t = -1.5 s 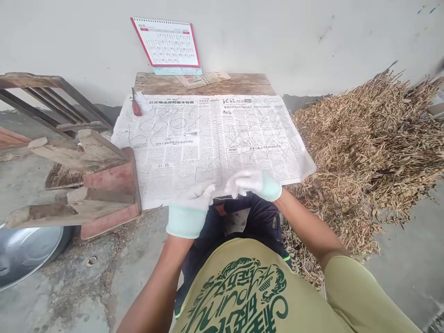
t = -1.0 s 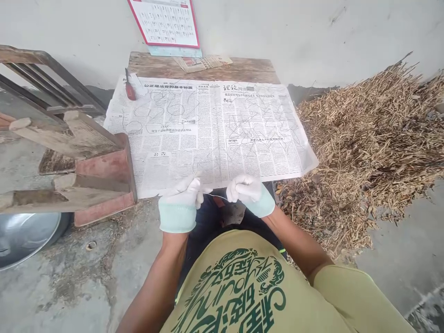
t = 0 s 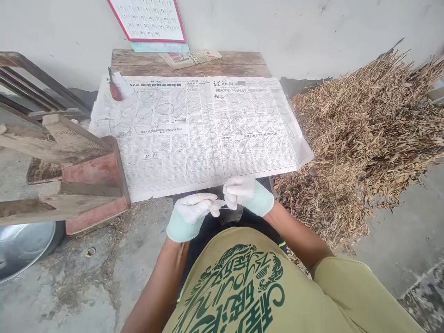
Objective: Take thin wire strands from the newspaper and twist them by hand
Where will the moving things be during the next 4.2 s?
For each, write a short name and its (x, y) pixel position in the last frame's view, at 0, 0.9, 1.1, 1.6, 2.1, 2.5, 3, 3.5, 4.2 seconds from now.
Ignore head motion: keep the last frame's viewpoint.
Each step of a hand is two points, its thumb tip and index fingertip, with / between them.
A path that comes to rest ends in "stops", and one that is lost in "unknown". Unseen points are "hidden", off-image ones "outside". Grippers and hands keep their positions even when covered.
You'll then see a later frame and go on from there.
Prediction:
thin wire strand: (223, 207) (226, 192) (226, 193) (225, 197) (224, 198) (220, 198) (224, 193) (227, 207) (224, 210)
left hand: (210, 203)/(215, 196) (221, 189)/(221, 183) (221, 191)/(222, 183) (222, 192)/(220, 182) (214, 194)/(212, 187) (218, 197)/(213, 185) (218, 197)/(223, 202) (220, 200)/(221, 211) (227, 213)/(222, 222)
right hand: (224, 191)/(225, 192) (235, 183)/(228, 186) (232, 185)/(228, 187) (228, 195)/(227, 194) (230, 191)/(227, 191) (227, 205)/(226, 200) (223, 193)/(221, 193) (222, 191)/(219, 201) (214, 196)/(214, 202)

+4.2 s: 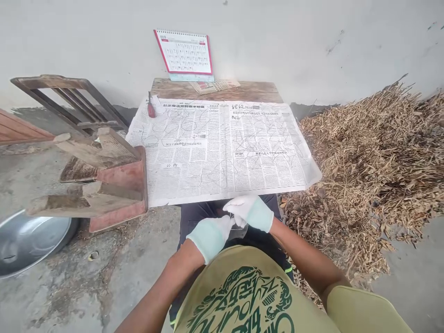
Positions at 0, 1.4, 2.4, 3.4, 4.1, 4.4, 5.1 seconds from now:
thin wire strand: (232, 222) (222, 211) (225, 205) (219, 208) (224, 211) (223, 212) (231, 230)
left hand: (234, 225)/(228, 235) (220, 210)/(217, 233) (226, 211)/(228, 210) (212, 220)/(218, 219) (222, 214)/(221, 207) (221, 212)/(223, 211) (227, 223)/(230, 230)
right hand: (225, 207)/(223, 213) (230, 207)/(228, 212) (234, 198)/(240, 211) (224, 212)/(217, 217) (231, 215)/(228, 212) (231, 217)/(229, 214) (228, 208)/(222, 211)

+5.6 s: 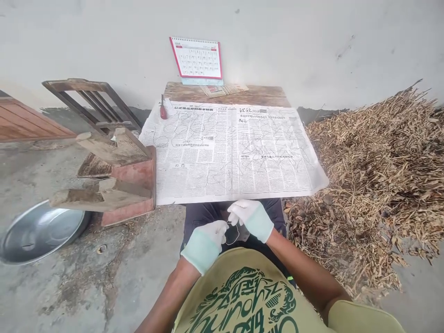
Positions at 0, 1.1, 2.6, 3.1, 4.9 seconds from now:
thin wire strand: (232, 234) (227, 214) (229, 217) (226, 214) hidden
left hand: (228, 228)/(224, 240) (222, 212)/(222, 205) (222, 214)/(227, 212) (217, 208)/(220, 207) (186, 228)/(191, 235)
right hand: (234, 209)/(227, 213) (234, 205)/(229, 212) (231, 199)/(226, 204) (232, 207)/(233, 217) unknown

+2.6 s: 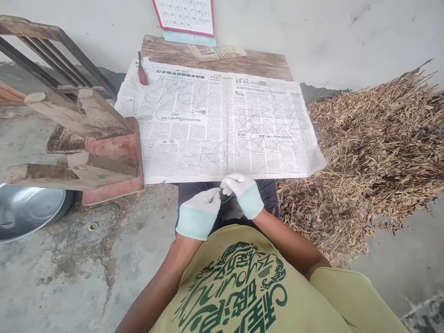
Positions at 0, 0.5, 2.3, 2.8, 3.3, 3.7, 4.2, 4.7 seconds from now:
thin wire strand: hidden hidden hidden (234, 143) (241, 136) (228, 171) (231, 179) (232, 176)
left hand: (217, 194)/(222, 192) (212, 188)/(215, 187) (180, 207)/(185, 214) (194, 208)/(197, 206) (211, 206)/(214, 214) (223, 171)/(230, 173) (220, 171)/(223, 172) (223, 174)/(222, 172)
right hand: (227, 179)/(222, 184) (227, 187)/(229, 197) unknown

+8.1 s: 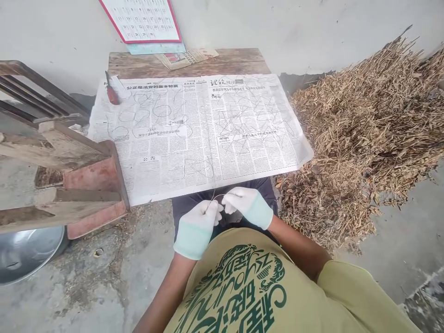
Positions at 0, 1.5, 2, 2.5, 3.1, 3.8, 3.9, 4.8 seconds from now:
thin wire strand: (218, 197) (219, 198) (227, 208) (227, 206) (215, 197) (215, 197) (216, 196) (223, 210)
left hand: (216, 201)/(221, 211) (220, 203)/(220, 198) (219, 209)/(224, 207) (219, 209)/(221, 200) (209, 205)/(211, 197) (210, 202)/(213, 198) (212, 200)/(215, 198) (214, 208)/(220, 210)
right hand: (225, 198)/(223, 205) (225, 199)/(225, 207) (223, 188)/(221, 198) (224, 186)/(222, 193) (226, 199)/(219, 199) (225, 195)/(217, 200) (227, 195)/(218, 197) (218, 194)/(217, 200)

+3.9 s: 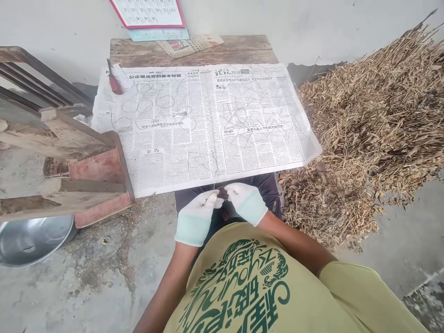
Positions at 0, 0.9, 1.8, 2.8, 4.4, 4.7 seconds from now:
thin wire strand: (220, 191) (227, 205) (222, 186) (207, 78) hidden hidden
left hand: (215, 194)/(218, 192) (217, 203)/(223, 204) (198, 193)/(203, 188) (187, 201)/(197, 204) (201, 201)/(204, 200) (199, 202)/(203, 200)
right hand: (231, 189)/(222, 191) (222, 188)/(220, 194) (231, 183)/(231, 192) (203, 80)/(210, 89) (203, 159)/(213, 151) unknown

